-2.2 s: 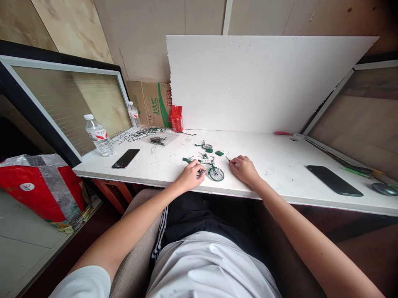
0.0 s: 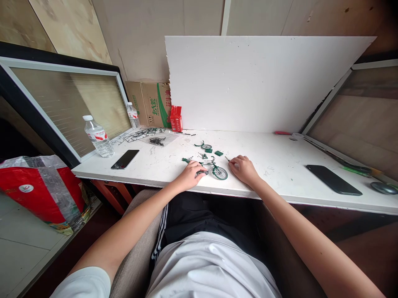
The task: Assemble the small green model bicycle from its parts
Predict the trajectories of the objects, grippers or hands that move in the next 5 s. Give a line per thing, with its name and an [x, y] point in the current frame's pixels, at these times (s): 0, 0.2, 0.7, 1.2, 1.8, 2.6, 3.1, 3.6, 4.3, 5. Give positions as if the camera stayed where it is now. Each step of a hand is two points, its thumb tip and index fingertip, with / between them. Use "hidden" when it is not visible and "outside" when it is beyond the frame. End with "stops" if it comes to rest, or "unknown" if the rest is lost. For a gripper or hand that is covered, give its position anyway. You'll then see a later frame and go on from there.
right hand: [231, 163]/[230, 165] [231, 163]/[231, 165] [231, 163]/[230, 165] [231, 163]/[231, 165] [217, 178]/[205, 173] [215, 177]/[207, 175] [215, 177]/[207, 175] [214, 177]/[207, 175] [214, 177]/[207, 175] [216, 175]/[207, 168]

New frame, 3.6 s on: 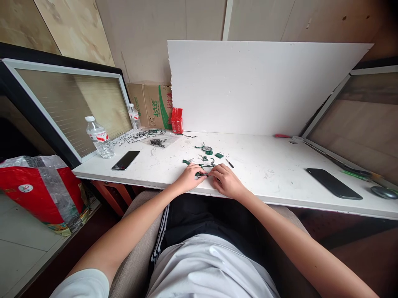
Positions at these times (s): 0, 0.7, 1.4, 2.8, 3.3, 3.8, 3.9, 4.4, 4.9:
small green chain guard piece: [187, 162] [187, 162] [187, 162] [189, 162] [190, 162] [192, 154] [192, 154] [200, 148] hidden
right hand: [215, 179]/[208, 177] [215, 179]/[208, 177] [216, 178]/[208, 170] [188, 165]/[191, 160] [193, 165]/[194, 161] [193, 156]/[192, 155] [193, 156]/[192, 154] [201, 146]/[196, 146] [216, 166]/[207, 155]

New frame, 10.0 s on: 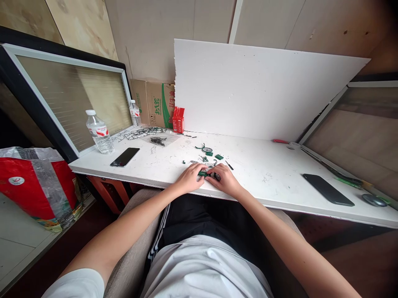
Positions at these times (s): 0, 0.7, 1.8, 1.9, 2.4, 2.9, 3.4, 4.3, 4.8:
green model bicycle frame with wheels: [207, 173] [206, 171] [204, 170] [204, 170] [205, 169] [201, 156] stops
small green chain guard piece: [202, 174] [205, 174] [206, 175] [207, 175] [206, 174] [198, 162] stops
left hand: [202, 177]/[209, 169] [203, 174]/[202, 170] [206, 176]/[203, 168] [206, 176]/[203, 168] [206, 174]/[202, 167] [197, 162]/[196, 159] [193, 160]/[192, 158] [195, 162]/[193, 158] [196, 161]/[192, 159]
right hand: [207, 177]/[207, 174] [207, 178]/[207, 175] [207, 179]/[204, 174] [207, 179]/[204, 173] [209, 178]/[207, 168] [224, 164]/[223, 161] [210, 167]/[206, 164] [207, 167]/[207, 171] [205, 167]/[206, 169]

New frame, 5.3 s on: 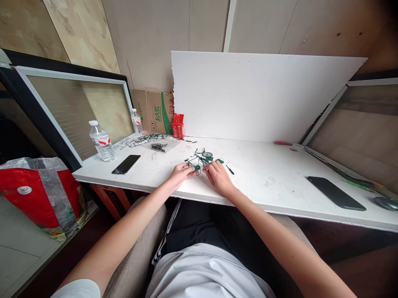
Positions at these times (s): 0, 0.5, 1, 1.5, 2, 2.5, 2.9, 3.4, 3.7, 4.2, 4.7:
green model bicycle frame with wheels: [198, 162] [200, 169] stops
left hand: [197, 167]/[193, 167] [202, 172]/[200, 170] stops

